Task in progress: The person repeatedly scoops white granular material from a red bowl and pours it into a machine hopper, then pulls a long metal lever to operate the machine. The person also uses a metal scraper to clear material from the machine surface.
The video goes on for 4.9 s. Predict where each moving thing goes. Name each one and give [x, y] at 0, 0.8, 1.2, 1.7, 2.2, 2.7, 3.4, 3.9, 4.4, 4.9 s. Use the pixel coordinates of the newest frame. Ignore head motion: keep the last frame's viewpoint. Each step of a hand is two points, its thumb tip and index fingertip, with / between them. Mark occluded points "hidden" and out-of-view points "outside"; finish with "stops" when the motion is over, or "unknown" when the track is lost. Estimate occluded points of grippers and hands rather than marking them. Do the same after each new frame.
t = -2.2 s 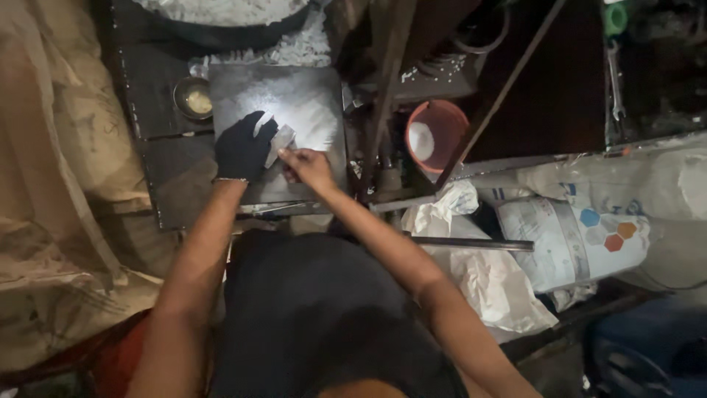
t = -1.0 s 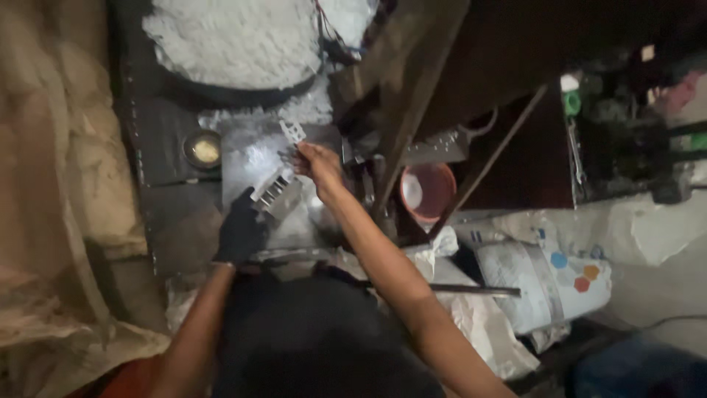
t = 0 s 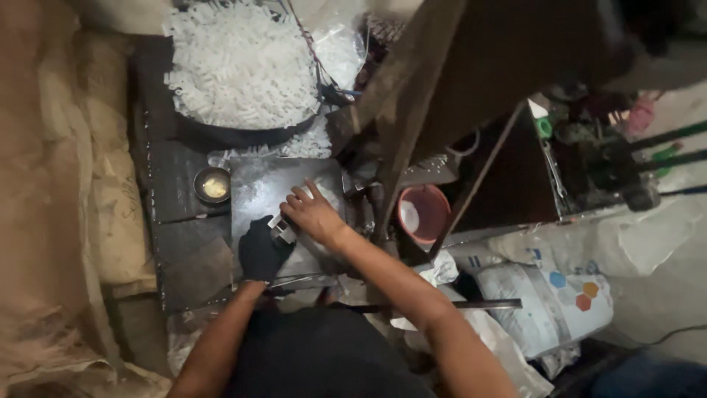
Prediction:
steel mold block with pins: [284, 227] [287, 227] [287, 227] [287, 227] [297, 214] [337, 182] hidden hidden [401, 195] [401, 195]
steel mold cover plate: hidden hidden hidden [320, 234] [311, 225] [346, 188] hidden hidden hidden hidden
metal T-bar clamp handle: [425, 306] [425, 306] [425, 306] [425, 306] [425, 306] [425, 306] [425, 306] [425, 306] [389, 317] [405, 312]
left hand: [292, 235]/[279, 224] [360, 206]/[354, 189] [358, 213]/[353, 200] [280, 252]/[274, 241] [310, 234]/[285, 210] [338, 203]/[328, 175] [358, 173]/[356, 162] [320, 219]/[322, 219] [289, 311]/[289, 303] [318, 332]/[307, 327]
right hand: [296, 216]/[287, 208] [417, 237]/[417, 237] [412, 242]/[412, 242] [314, 240]/[337, 213] [317, 233]/[316, 223] [406, 227]/[408, 228] [402, 226]/[403, 236] [422, 277]/[425, 272] [384, 303]/[379, 298] [510, 301]/[493, 286]

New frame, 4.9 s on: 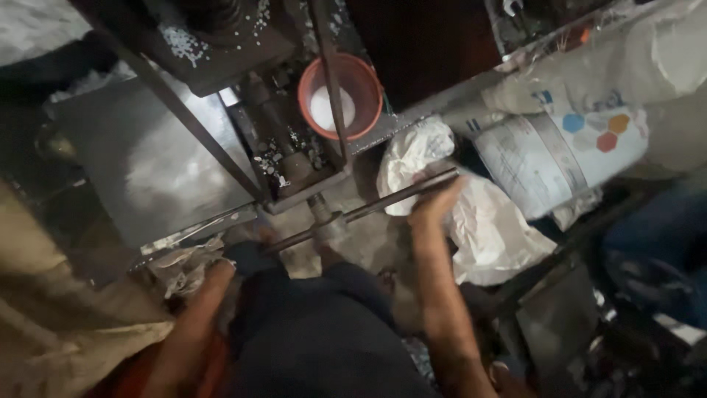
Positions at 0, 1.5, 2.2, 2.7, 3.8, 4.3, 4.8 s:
left hand: [261, 264]/[253, 260] [259, 150]/[271, 149] [262, 156]/[270, 158] [262, 157]/[272, 157] [263, 153]/[274, 161] [258, 151]/[262, 153] [264, 193]/[240, 185]
right hand: [464, 179]/[445, 166] outside outside outside outside outside outside

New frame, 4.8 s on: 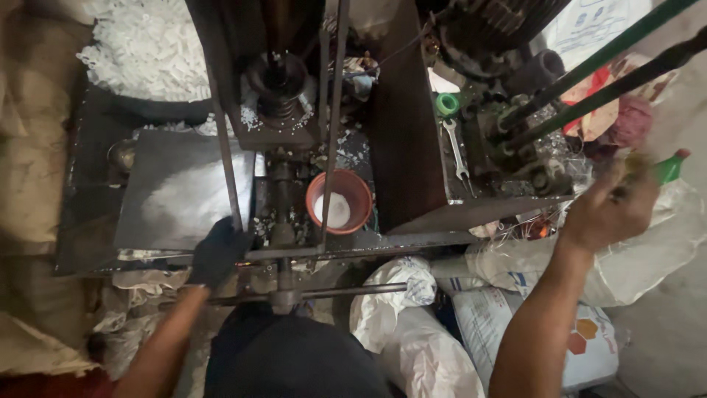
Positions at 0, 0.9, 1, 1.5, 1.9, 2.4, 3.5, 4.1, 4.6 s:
steel mold block with pins: [261, 165] [261, 165] [261, 165] [261, 165] hidden hidden [182, 177] stops
metal T-bar clamp handle: [285, 297] [292, 292] [292, 296] [284, 292] [293, 295] [332, 295] stops
left hand: [244, 236]/[230, 225] [208, 295]/[204, 294] [210, 294]/[207, 294] [212, 266]/[217, 265] [173, 218]/[185, 221] [260, 171]/[260, 167] [158, 194]/[147, 174] [142, 221]/[148, 214] [204, 198]/[201, 181]
right hand: [616, 171]/[637, 166] [420, 261]/[406, 275] [421, 263]/[404, 277] [140, 299]/[140, 299] [158, 274]/[165, 277] [309, 160]/[309, 155] [197, 205]/[201, 199] [166, 200]/[203, 163] [197, 216]/[204, 204]

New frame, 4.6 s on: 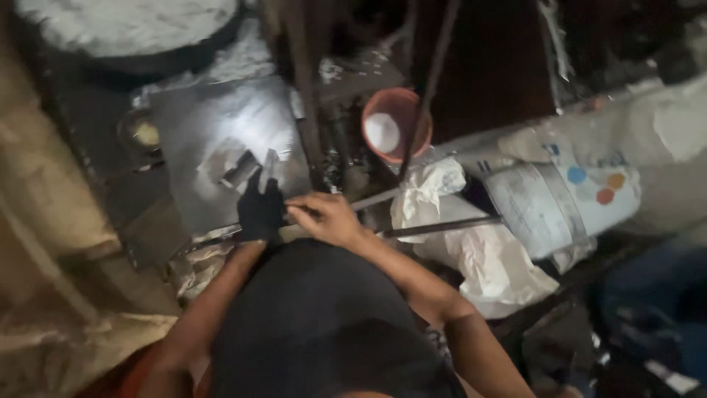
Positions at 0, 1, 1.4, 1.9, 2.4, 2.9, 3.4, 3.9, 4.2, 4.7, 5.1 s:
steel mold block with pins: [234, 166] [236, 165] [230, 177] [256, 175] [276, 167] [247, 175] [241, 162] [239, 169] [232, 167] [231, 165] [223, 163]
white molded plastic piece: hidden hidden hidden hidden hidden hidden [248, 161] [259, 184] [273, 165] hidden hidden
left hand: [280, 183]/[264, 163] [242, 142]/[246, 136] [251, 192]/[220, 154] [269, 184]/[257, 140] [286, 188]/[274, 151] [243, 191]/[229, 137] [222, 143]/[214, 133] [220, 147]/[212, 138] [196, 175]/[192, 164] [233, 199]/[191, 164] [229, 197]/[182, 162]
right hand: [295, 210]/[295, 195] [354, 163]/[358, 155] [348, 162]/[354, 172] [356, 165]/[364, 176] [352, 168]/[362, 181] [337, 184]/[339, 179] [246, 168]/[249, 177] [273, 187]/[272, 189] [284, 165]/[280, 168] [171, 10]/[167, 12] [188, 81]/[179, 73]

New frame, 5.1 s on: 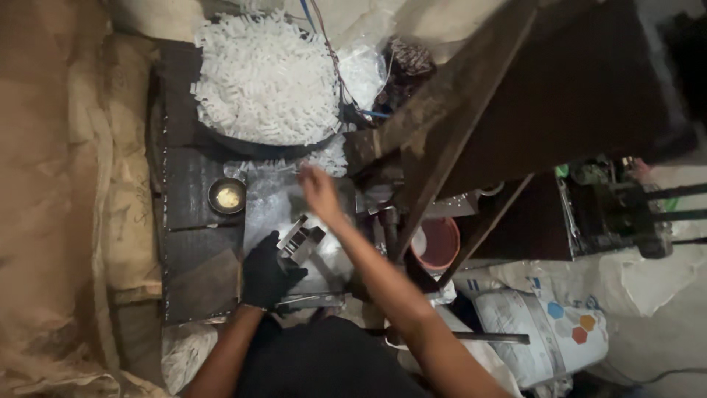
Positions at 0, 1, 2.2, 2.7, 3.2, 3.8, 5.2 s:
steel mold block with pins: [300, 240] [301, 250] [300, 245] [313, 240] [359, 205] hidden [368, 212]
steel mold cover plate: hidden hidden [323, 267] [323, 249] [367, 213] hidden hidden
metal T-bar clamp handle: [414, 335] [414, 335] [414, 335] [414, 335] [414, 335] [414, 335] [376, 341]
left hand: [304, 273]/[276, 233] [342, 270]/[338, 257] [284, 266]/[278, 255] [319, 264]/[301, 236] [359, 225]/[352, 197] [376, 208]/[363, 194] [324, 326]/[335, 316]
right hand: [304, 173]/[299, 166] [410, 277]/[412, 274] [320, 263]/[332, 246] [335, 262]/[333, 251] [419, 263]/[421, 264] [415, 260]/[415, 264] [379, 322]/[369, 332]

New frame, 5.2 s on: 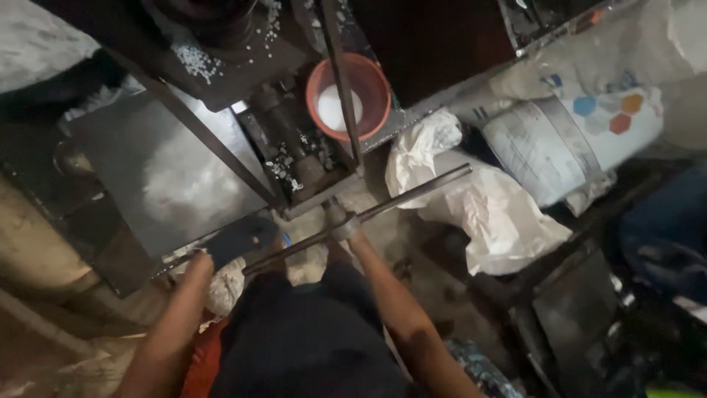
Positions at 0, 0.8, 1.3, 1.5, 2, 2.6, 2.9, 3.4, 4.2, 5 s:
left hand: [260, 241]/[270, 226] [284, 259]/[285, 245] [284, 167]/[278, 161] [292, 160]/[291, 156] [284, 162]/[290, 167] [282, 162]/[294, 168] [280, 159]/[290, 162] [280, 158]/[289, 158] [281, 161]/[284, 161] [275, 262]/[266, 260]
right hand: [335, 209]/[333, 221] [464, 122]/[460, 149] [578, 65]/[577, 59] outside outside outside outside outside outside outside

